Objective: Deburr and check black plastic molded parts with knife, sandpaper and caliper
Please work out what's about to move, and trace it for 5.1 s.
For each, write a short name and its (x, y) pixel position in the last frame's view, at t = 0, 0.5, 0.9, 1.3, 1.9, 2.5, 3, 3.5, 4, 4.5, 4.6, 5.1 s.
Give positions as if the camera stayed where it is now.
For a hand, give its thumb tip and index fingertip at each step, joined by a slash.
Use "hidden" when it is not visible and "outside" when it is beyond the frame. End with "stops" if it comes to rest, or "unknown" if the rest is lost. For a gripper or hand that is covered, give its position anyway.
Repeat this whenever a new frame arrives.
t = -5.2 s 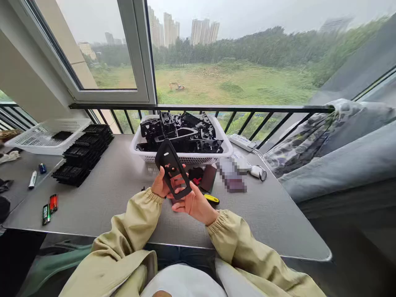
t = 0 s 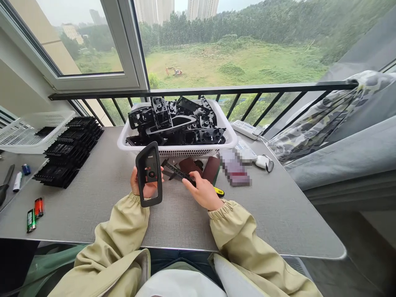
black plastic molded bezel: (149, 174) (157, 177) (160, 180) (163, 182) (162, 187) (165, 188) (166, 188) (164, 188) (165, 189) (165, 188) (164, 188) (160, 180)
black caliper: (184, 177) (185, 178) (177, 187) (179, 184) (176, 187) (176, 189) (176, 190) (176, 189) (176, 189) (176, 189) (176, 190) (173, 203)
left hand: (134, 164)/(155, 160) (145, 166)/(158, 169) (151, 168)/(163, 171) (153, 170)/(163, 172) (154, 172)/(167, 170) (155, 175)/(169, 170) (156, 175)/(169, 171) (155, 175)/(169, 171) (156, 172)/(168, 168) (156, 171)/(169, 168) (154, 169)/(168, 169) (148, 165)/(161, 163)
right hand: (185, 180)/(188, 176) (188, 182)/(188, 180) (181, 195)/(176, 185) (187, 193)/(183, 185) (186, 196)/(184, 184) (188, 195)/(185, 189) (189, 196)/(183, 189) (188, 196)/(183, 187) (187, 197)/(182, 187) (186, 196)/(183, 184) (186, 197)/(185, 188) (179, 208)/(195, 208)

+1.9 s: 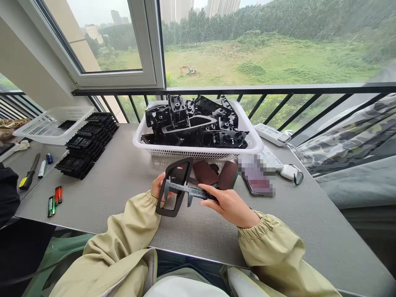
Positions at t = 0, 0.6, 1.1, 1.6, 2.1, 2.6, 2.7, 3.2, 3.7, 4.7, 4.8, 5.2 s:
black caliper: (193, 191) (194, 194) (194, 195) (194, 195) (194, 195) (194, 194) (193, 195) (189, 208) (188, 210) (189, 204) (194, 193) (205, 189)
left hand: (167, 172)/(180, 171) (169, 175)/(182, 171) (169, 175)/(182, 173) (168, 175)/(183, 172) (169, 172)/(181, 169) (169, 171)/(182, 169) (168, 169)/(182, 170) (161, 164)/(174, 164) (163, 165)/(176, 163) (164, 166)/(177, 165) (164, 166)/(178, 167) (168, 167)/(184, 169)
right hand: (200, 200)/(197, 187) (202, 200)/(198, 193) (203, 201)/(197, 192) (201, 201)/(196, 191) (201, 202)/(196, 191) (200, 201)/(196, 187) (200, 202)/(198, 191) (191, 212)/(207, 214) (194, 215)/(189, 206) (196, 210)/(188, 198) (200, 201)/(193, 186) (205, 191)/(202, 181)

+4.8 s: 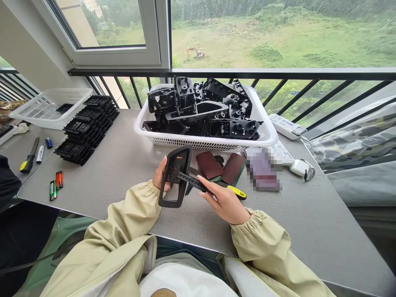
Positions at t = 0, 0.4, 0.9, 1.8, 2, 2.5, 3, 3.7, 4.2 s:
black plastic molded bezel: (175, 176) (175, 181) (176, 181) (177, 182) (177, 182) (175, 176) (167, 166) stops
black caliper: (196, 184) (209, 180) (210, 181) (210, 181) (210, 181) (214, 178) (206, 181) (204, 182) (206, 179)
left hand: (166, 155)/(181, 157) (170, 157)/(187, 160) (173, 158)/(189, 161) (173, 159)/(189, 162) (173, 158)/(189, 161) (165, 156)/(180, 155) (145, 156)/(157, 148) (144, 158)/(154, 149) (157, 158)/(155, 150)
right hand: (202, 192)/(196, 177) (208, 183)/(205, 173) (207, 183)/(206, 171) (207, 185)/(205, 171) (207, 184)/(205, 171) (211, 181)/(212, 171) (206, 185)/(206, 172) (202, 188)/(201, 174) (204, 184)/(205, 172)

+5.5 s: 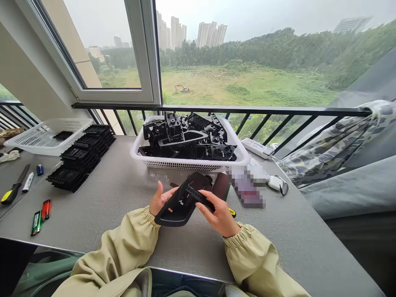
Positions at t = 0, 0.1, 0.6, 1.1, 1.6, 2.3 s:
black plastic molded bezel: (183, 200) (182, 201) (174, 193) (174, 193) (172, 193) (161, 185)
left hand: (162, 181)/(186, 188) (174, 188)/(188, 195) (168, 181)/(178, 179) (171, 183)/(180, 182) (169, 184)/(178, 185) (165, 183)/(161, 177)

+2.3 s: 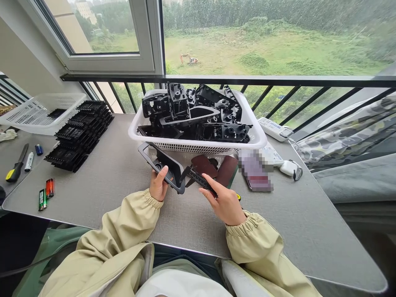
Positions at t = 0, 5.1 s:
black plastic molded bezel: (162, 167) (169, 162)
black caliper: (204, 183) (210, 203)
flat file with yellow-black handle: (238, 197) (260, 156)
left hand: (166, 166)/(163, 159) (163, 154)/(171, 152)
right hand: (201, 188)/(199, 174) (248, 145)/(238, 146)

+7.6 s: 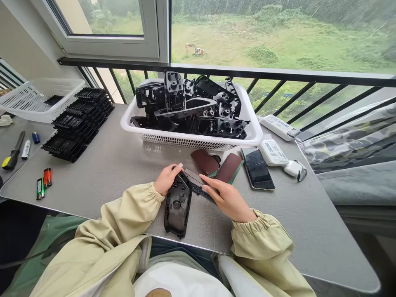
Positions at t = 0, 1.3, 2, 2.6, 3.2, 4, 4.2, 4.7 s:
black plastic molded bezel: (178, 205) (178, 206) (178, 207) (175, 210) (174, 213) stops
left hand: (185, 163)/(183, 172) (186, 163)/(183, 173) (183, 174)/(182, 172) (179, 172)/(184, 177) (181, 159)/(194, 179) (186, 167)/(192, 178) (182, 176)/(189, 181) (180, 176)/(183, 177)

